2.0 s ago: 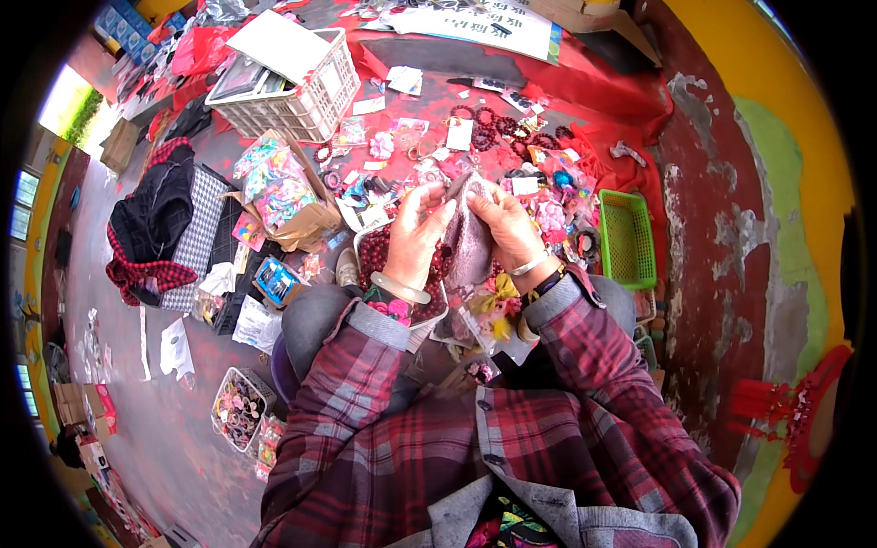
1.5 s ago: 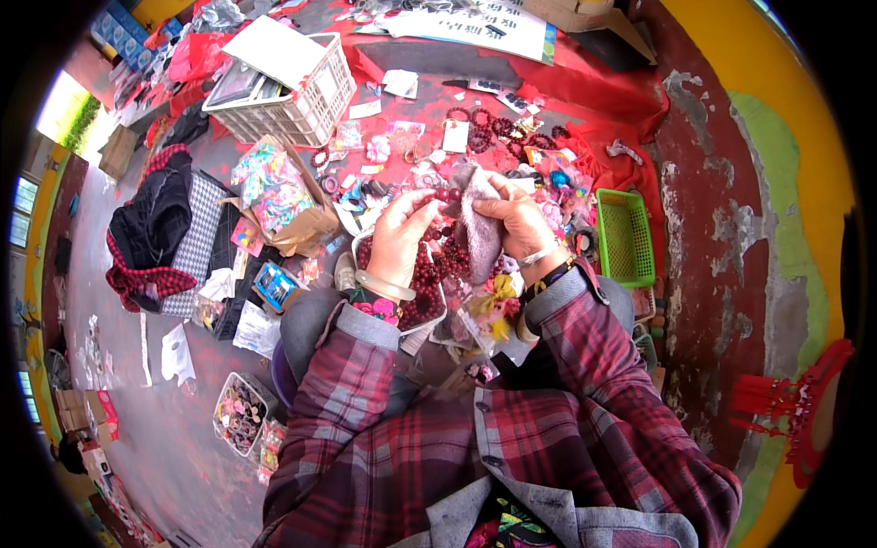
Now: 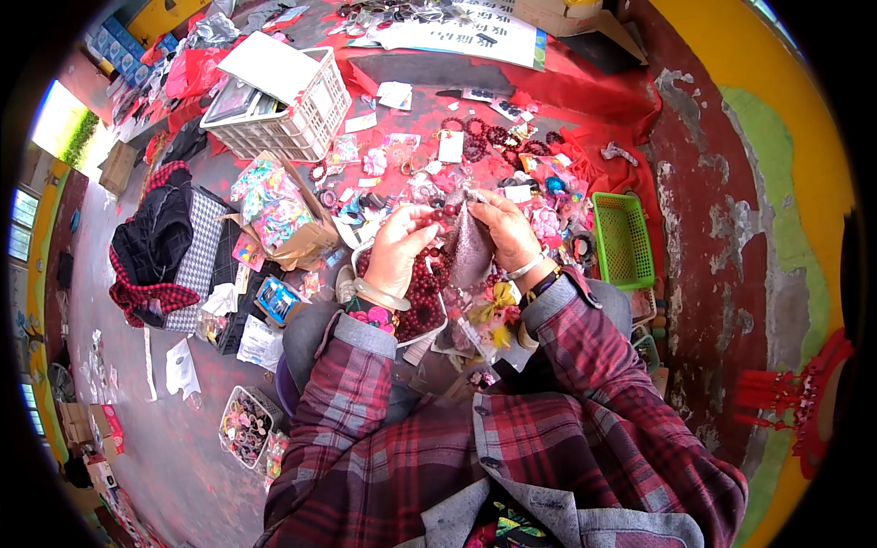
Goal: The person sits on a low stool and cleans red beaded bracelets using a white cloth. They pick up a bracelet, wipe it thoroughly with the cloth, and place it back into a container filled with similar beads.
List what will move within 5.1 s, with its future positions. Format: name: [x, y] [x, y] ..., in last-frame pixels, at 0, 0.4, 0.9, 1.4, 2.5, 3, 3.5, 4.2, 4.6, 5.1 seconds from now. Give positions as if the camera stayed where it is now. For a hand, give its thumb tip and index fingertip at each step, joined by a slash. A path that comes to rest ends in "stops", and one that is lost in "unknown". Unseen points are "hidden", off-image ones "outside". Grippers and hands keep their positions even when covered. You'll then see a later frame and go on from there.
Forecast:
pinkish-white cleaning cloth: [471, 247] [473, 246] [473, 232] [470, 255] [473, 254] [466, 248] [469, 251] [467, 254] [454, 262] [465, 251]
red beaded bracelet: [441, 223] [440, 230] [434, 224] [437, 240] [440, 239] [435, 249] [439, 234] [440, 227] [430, 229] [442, 232]
left hand: [433, 226]/[433, 211] [432, 228]/[434, 217] [421, 223]/[424, 211] [428, 225]/[436, 220] [444, 244]/[444, 224] [440, 235]/[444, 242] [435, 229]/[444, 227] [439, 233]/[448, 228] [433, 232]/[443, 239] [441, 237]/[447, 229]
right hand: [472, 205]/[458, 200] [459, 220]/[450, 213] [480, 191]/[465, 190] [456, 233]/[445, 220] [462, 217]/[455, 214] [459, 224]/[446, 219] [465, 209]/[463, 219] [463, 210]/[465, 219] [443, 234]/[439, 214] [464, 208]/[464, 208]

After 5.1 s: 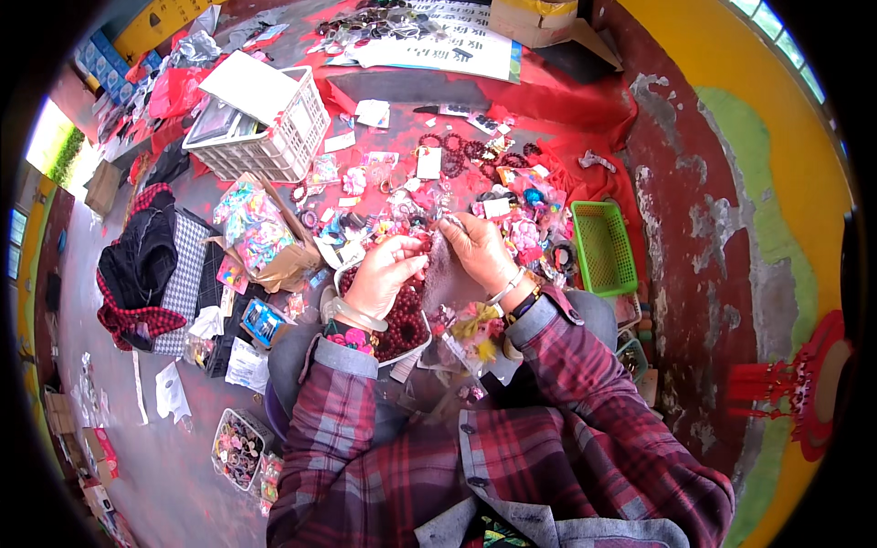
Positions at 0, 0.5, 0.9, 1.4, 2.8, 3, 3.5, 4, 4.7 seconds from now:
pinkish-white cleaning cloth: [444, 269] [481, 215] [457, 214] [436, 276] [437, 250] [433, 271] [432, 254] [441, 261] [439, 253]
red beaded bracelet: [421, 251] [402, 250] [421, 257] [408, 277] [414, 246] [412, 256] [409, 241] [420, 238] [415, 235]
left hand: [420, 256]/[425, 248] [377, 228]/[394, 232] [406, 248]/[419, 237] [412, 256]/[429, 237] [413, 245]/[418, 237] [413, 249]/[418, 242] [411, 246]/[413, 233] [415, 252]/[418, 230] [409, 246]/[418, 233]
right hand: [441, 226]/[442, 225] [488, 188]/[483, 189] [484, 196]/[458, 186] [423, 250]/[414, 231] [444, 219]/[433, 215] [427, 252]/[419, 237] [441, 226]/[426, 223] [441, 232]/[428, 218] [452, 211]/[437, 196]

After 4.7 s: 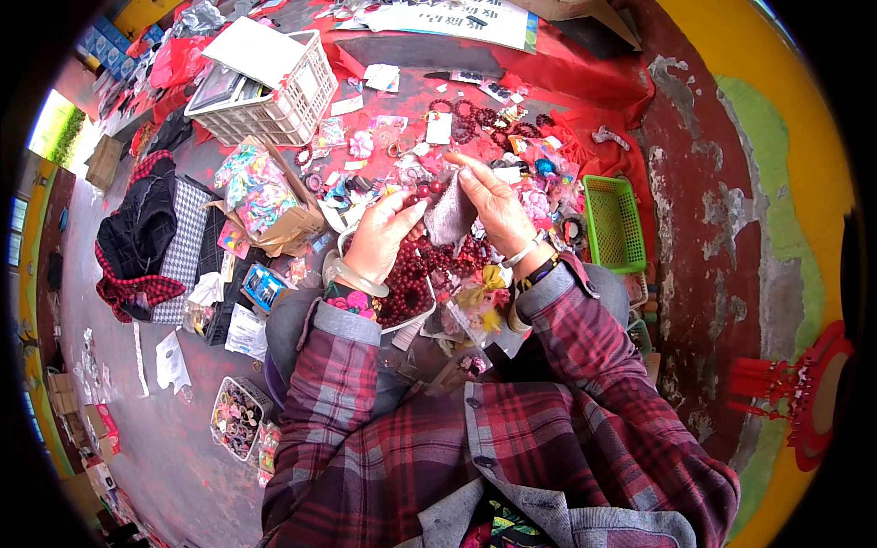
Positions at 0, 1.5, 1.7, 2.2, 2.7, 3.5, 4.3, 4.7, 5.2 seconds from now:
pinkish-white cleaning cloth: [449, 215] [450, 207] [449, 214] [467, 207] [505, 171] [462, 221] [428, 205] [417, 229] [416, 211]
red beaded bracelet: [425, 196] [422, 221] [424, 222] [434, 217] [414, 205] [406, 196] [371, 186] [363, 198] [381, 202]
left hand: [417, 207]/[427, 195] [417, 205]/[427, 207] [420, 206]/[428, 205] [430, 215]/[440, 204] [383, 189]/[403, 189] [431, 206]/[416, 192] [377, 191]/[368, 178] [366, 186]/[364, 174] [382, 191]/[374, 183]
right hand: [465, 172]/[449, 156] [455, 184]/[439, 181] [442, 199]/[431, 187] [479, 167]/[462, 171] [538, 143]/[506, 128] [439, 204]/[426, 194] [466, 190]/[471, 196] [436, 238]/[438, 187] [418, 239]/[431, 231]

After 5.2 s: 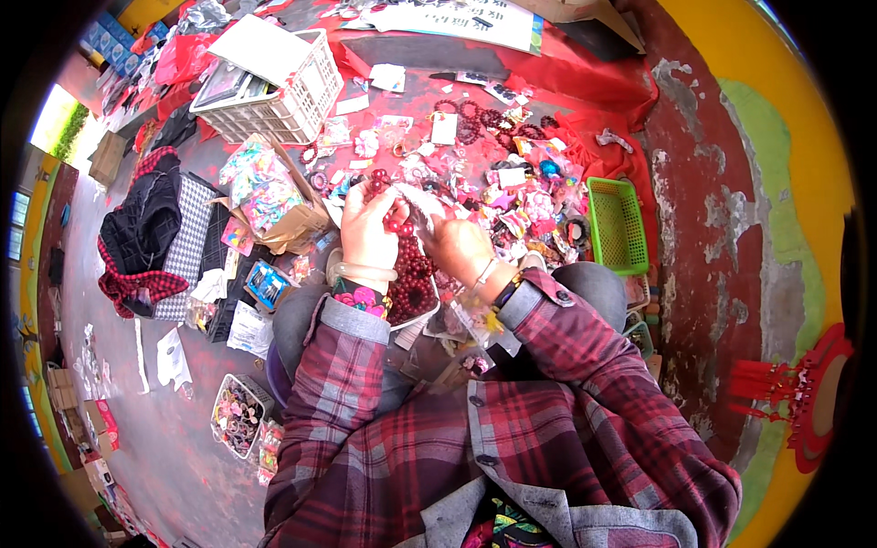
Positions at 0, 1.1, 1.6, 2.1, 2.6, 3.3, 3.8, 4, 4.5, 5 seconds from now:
pinkish-white cleaning cloth: [422, 210] [480, 193] [460, 197] [481, 202] [482, 203] [473, 216] [454, 237] [466, 226] [451, 235] [453, 214]
red beaded bracelet: [388, 200] [443, 220] [450, 215] [482, 183] [507, 173] [511, 168] [499, 174] [517, 188] [495, 187] [465, 216]
left hand: [389, 189]/[381, 181] [406, 193]/[431, 191] [422, 195]/[428, 195] [445, 200]/[470, 192] [432, 205]/[442, 204] [445, 226]/[469, 219] [433, 230]/[464, 206] [448, 237]/[469, 212] [407, 220]/[452, 197] [431, 203]/[437, 183]
right hand: [423, 238]/[436, 230] [478, 181]/[447, 179] [465, 180]/[459, 171] [519, 149]/[494, 151] [539, 146]/[521, 140] [539, 146]/[511, 137] [525, 149]/[497, 142] [531, 156]/[509, 155] [511, 160]/[487, 155] [478, 170]/[467, 167]

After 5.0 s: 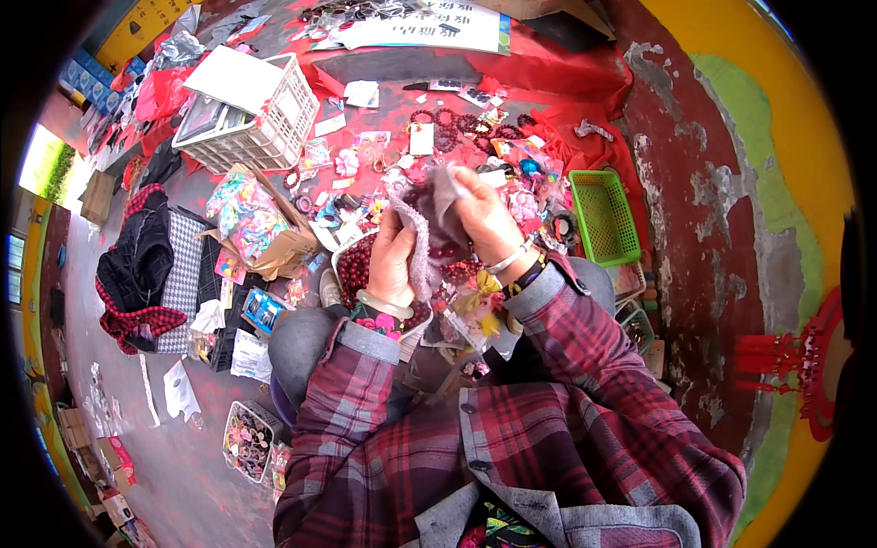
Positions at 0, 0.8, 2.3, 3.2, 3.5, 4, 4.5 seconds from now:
red beaded bracelet: [441, 226] hidden [422, 199] [417, 198] [436, 199] [424, 196] [433, 215]
left hand: [407, 218]/[411, 196] [401, 216]/[411, 204] [403, 217]/[410, 201] [407, 219]/[410, 202] [407, 221]/[414, 218] [409, 219]/[413, 200] [402, 215]/[411, 211]
right hand: [448, 180]/[437, 177] [423, 211]/[414, 202] [446, 183]/[439, 177] [445, 184]/[433, 178] [428, 202]/[421, 186] [449, 184]/[439, 184] [424, 201]/[416, 203]

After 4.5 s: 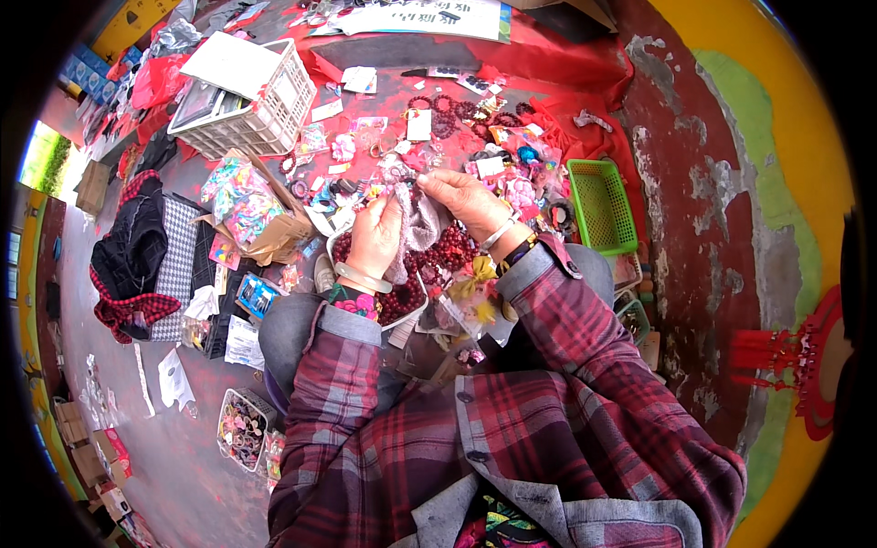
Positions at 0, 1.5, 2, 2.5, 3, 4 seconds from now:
pinkish-white cleaning cloth: [414, 223] [419, 243] [409, 245] [408, 247] [406, 228] [400, 234]
red beaded bracelet: [429, 199] [434, 211] [430, 218] [442, 206] [469, 186] [419, 197]
left hand: [398, 197]/[407, 194] [404, 200]/[423, 195] [395, 194]/[422, 193] [392, 195]/[421, 190] [369, 190]/[394, 184] [386, 195]/[398, 176]
right hand: [420, 183]/[412, 186] [434, 172]/[428, 184] [432, 180]/[428, 187] [446, 170]/[440, 176] [464, 155]/[457, 159] [444, 168]/[441, 170]

